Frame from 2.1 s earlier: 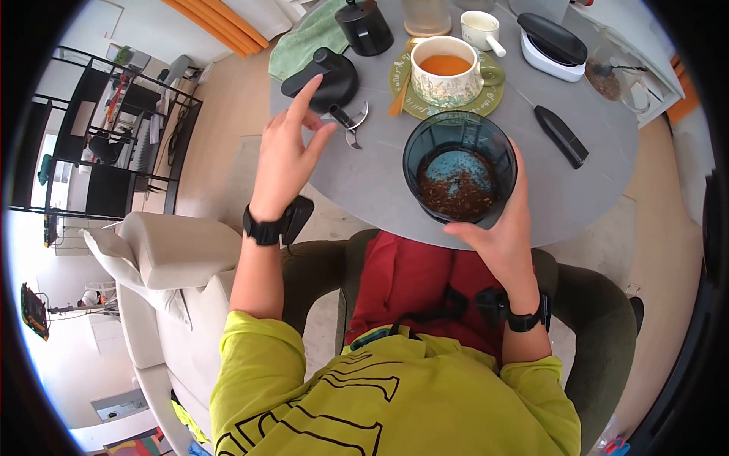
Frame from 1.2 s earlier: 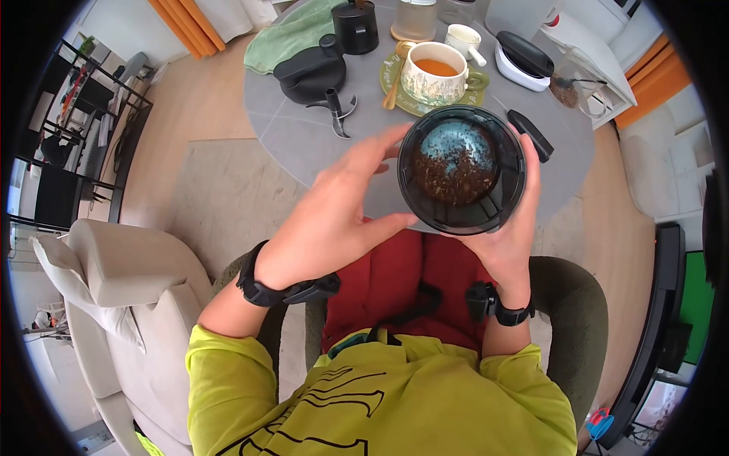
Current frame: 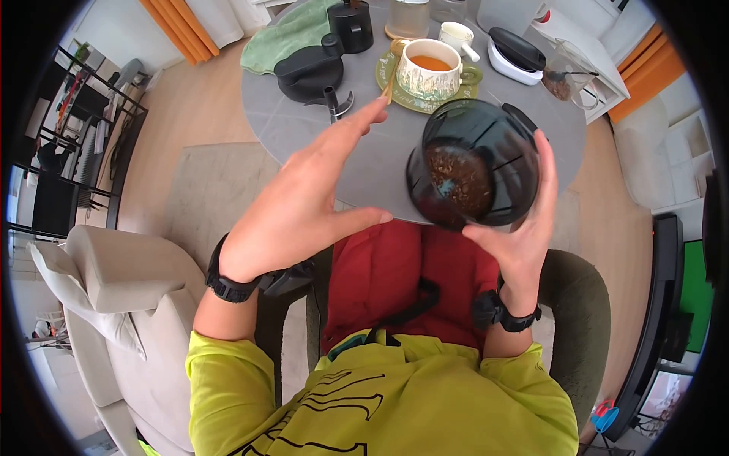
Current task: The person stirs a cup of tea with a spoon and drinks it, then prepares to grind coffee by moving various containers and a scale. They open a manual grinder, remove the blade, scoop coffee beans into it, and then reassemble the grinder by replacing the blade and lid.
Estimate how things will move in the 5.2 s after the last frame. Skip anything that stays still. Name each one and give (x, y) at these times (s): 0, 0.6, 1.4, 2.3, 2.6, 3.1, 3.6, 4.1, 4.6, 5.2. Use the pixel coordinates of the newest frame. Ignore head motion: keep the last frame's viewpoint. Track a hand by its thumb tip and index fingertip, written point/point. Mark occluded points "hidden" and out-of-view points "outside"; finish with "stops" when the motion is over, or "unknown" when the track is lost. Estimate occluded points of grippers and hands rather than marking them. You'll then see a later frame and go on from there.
dark translucent grinder bowl: (472, 165) (443, 189) (444, 173) (432, 192) (440, 187) (449, 170) (469, 144) (453, 139) (453, 139) (462, 143)
metal grinder blade with black shaft: (334, 107) (334, 107) (334, 107) (334, 107) (334, 107) (334, 107) (334, 107) (334, 107) (342, 87) (460, 135)
left hand: (377, 217)/(386, 98) (391, 219)/(416, 124) (380, 229)/(384, 114) (363, 226)/(402, 126) (368, 221)/(402, 126) (362, 152)/(375, 101) (302, 101)/(304, 68) (325, 106)/(329, 82) (331, 80)/(329, 65) (453, 124)/(468, 108)
right hand: (453, 240)/(532, 135) (425, 250)/(495, 139) (441, 222)/(498, 135) (420, 242)/(491, 146) (430, 244)/(499, 142) (439, 225)/(508, 137) (449, 200)/(511, 122) (443, 184)/(493, 115) (440, 185)/(495, 116) (438, 188)/(494, 116)

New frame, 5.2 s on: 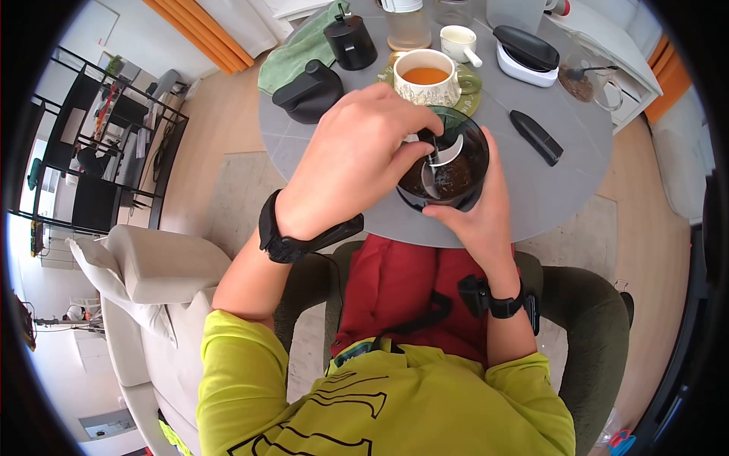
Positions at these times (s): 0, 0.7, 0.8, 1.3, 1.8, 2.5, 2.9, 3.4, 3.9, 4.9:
dark translucent grinder bowl: (447, 163) (448, 161) (448, 161) (436, 160) (437, 161) (438, 182) (438, 197) (437, 201) (435, 203) (429, 208)
metal grinder blade with black shaft: (434, 157) (438, 166) (439, 166) (437, 172) (437, 172) (437, 172) hidden hidden hidden hidden
black grinder lid with crank handle: (310, 92) (310, 92) (310, 92) (310, 92) (308, 92) (423, 99) (445, 145) (441, 149) (439, 149) (432, 156)
left hand: (420, 147)/(434, 129) (425, 157)/(439, 140) (428, 157)/(443, 133) (303, 108)/(268, 75) (297, 100)/(288, 89) (378, 94)/(372, 51) (419, 137)/(417, 96) (417, 145)/(419, 110) (443, 186)/(421, 103) (443, 183)/(410, 108)

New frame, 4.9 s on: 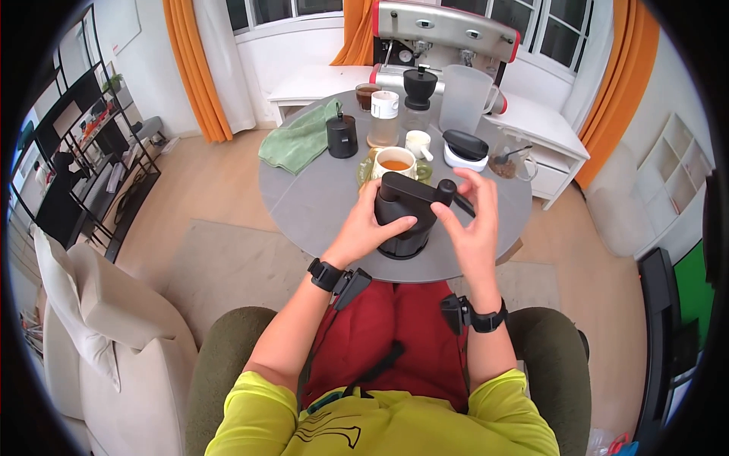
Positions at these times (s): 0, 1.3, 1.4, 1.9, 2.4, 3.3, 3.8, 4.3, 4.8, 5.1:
dark translucent grinder bowl: (402, 242) (404, 239) (407, 236) (414, 230) stops
right hand: (440, 205)/(456, 172) (451, 205)/(460, 176) (458, 207)/(462, 183) (474, 201)/(474, 179) (456, 204)/(457, 177) (469, 211)/(472, 186) (469, 206)/(472, 181) (460, 207)/(461, 182) (471, 214)/(474, 187) (461, 209)/(463, 181)

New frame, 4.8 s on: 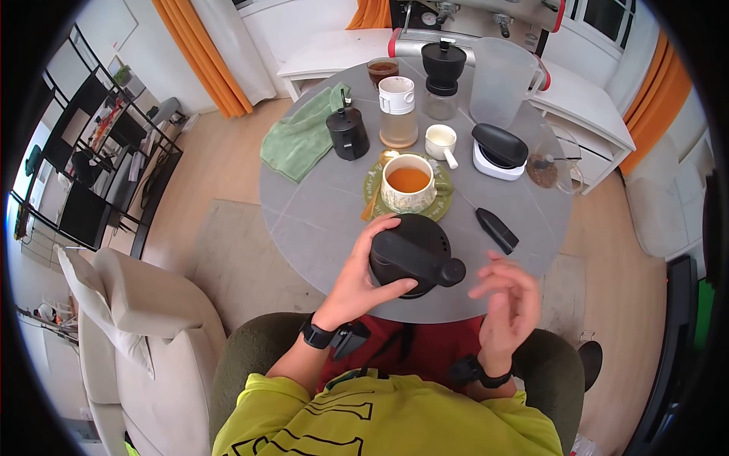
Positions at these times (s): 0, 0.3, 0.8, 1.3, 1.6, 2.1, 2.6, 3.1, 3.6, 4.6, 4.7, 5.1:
right hand: (478, 303)/(491, 264) (463, 302)/(477, 259) (484, 306)/(497, 264) (474, 302)/(490, 257) (482, 311)/(497, 260) (461, 313)/(477, 258) (457, 320)/(474, 262) (474, 319)/(490, 264) (477, 307)/(499, 250) (475, 313)/(495, 254) (459, 314)/(479, 255) (458, 320)/(474, 257)

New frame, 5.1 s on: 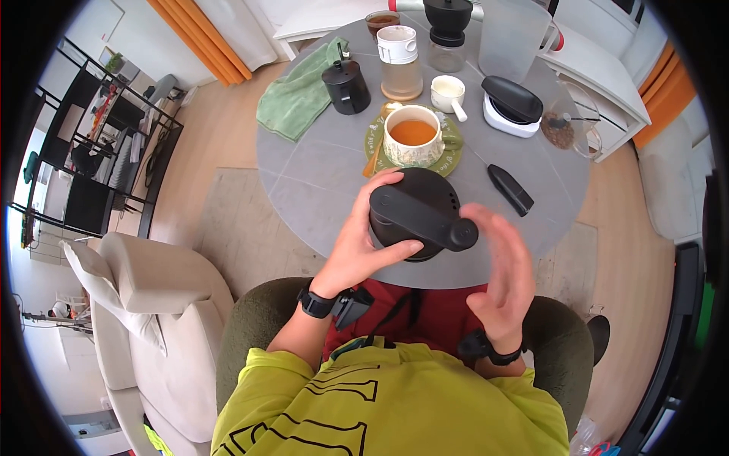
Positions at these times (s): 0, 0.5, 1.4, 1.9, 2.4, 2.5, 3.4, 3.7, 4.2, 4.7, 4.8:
dark translucent grinder bowl: (417, 255) (417, 255) (417, 255) (419, 254) (420, 254) (418, 254) (419, 254) (418, 254) (420, 255) (416, 250) (419, 239)
black grinder lid with crank handle: (416, 211) (416, 211) (419, 212) (427, 212) (420, 215) (422, 215) (429, 224) (429, 227) (426, 229) (414, 222) (387, 203)
right hand: (469, 292)/(487, 217) (485, 290)/(507, 229) (491, 280)/(512, 221) (468, 289)/(490, 228) (414, 272)/(460, 188) (407, 269)/(457, 188) (409, 264)/(455, 191) (408, 265)/(455, 191) (408, 264)/(453, 190) stops

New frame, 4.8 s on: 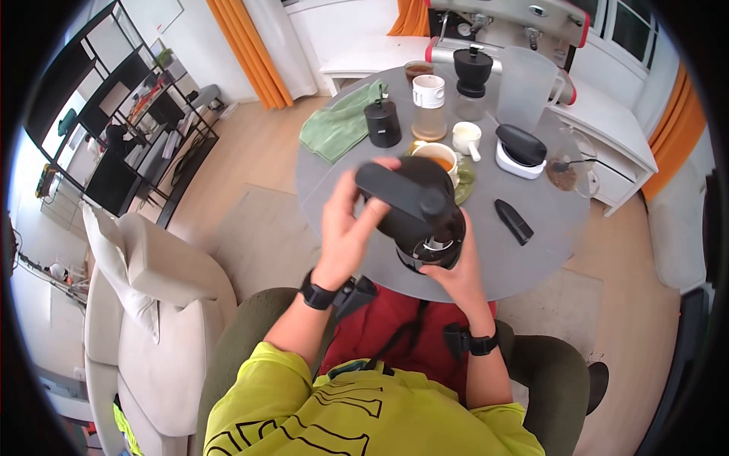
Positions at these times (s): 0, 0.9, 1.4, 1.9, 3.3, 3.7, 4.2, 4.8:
dark translucent grinder bowl: (431, 249) (428, 231) (429, 231) (429, 232) (438, 235) (429, 232) stops
metal grinder blade with black shaft: (432, 244) (432, 244) (432, 244) (432, 244) (434, 239) (376, 181) (343, 198) (346, 194)
black grinder lid with crank handle: (410, 197) (348, 154) (341, 158) (341, 156) (351, 156) stops
left hand: (386, 197)/(384, 171) (340, 149)/(332, 145) (330, 153)/(326, 142) (323, 160)/(325, 143) (427, 238)/(434, 225) (357, 175)/(361, 161) (335, 192)/(335, 183) (334, 199)/(342, 173)

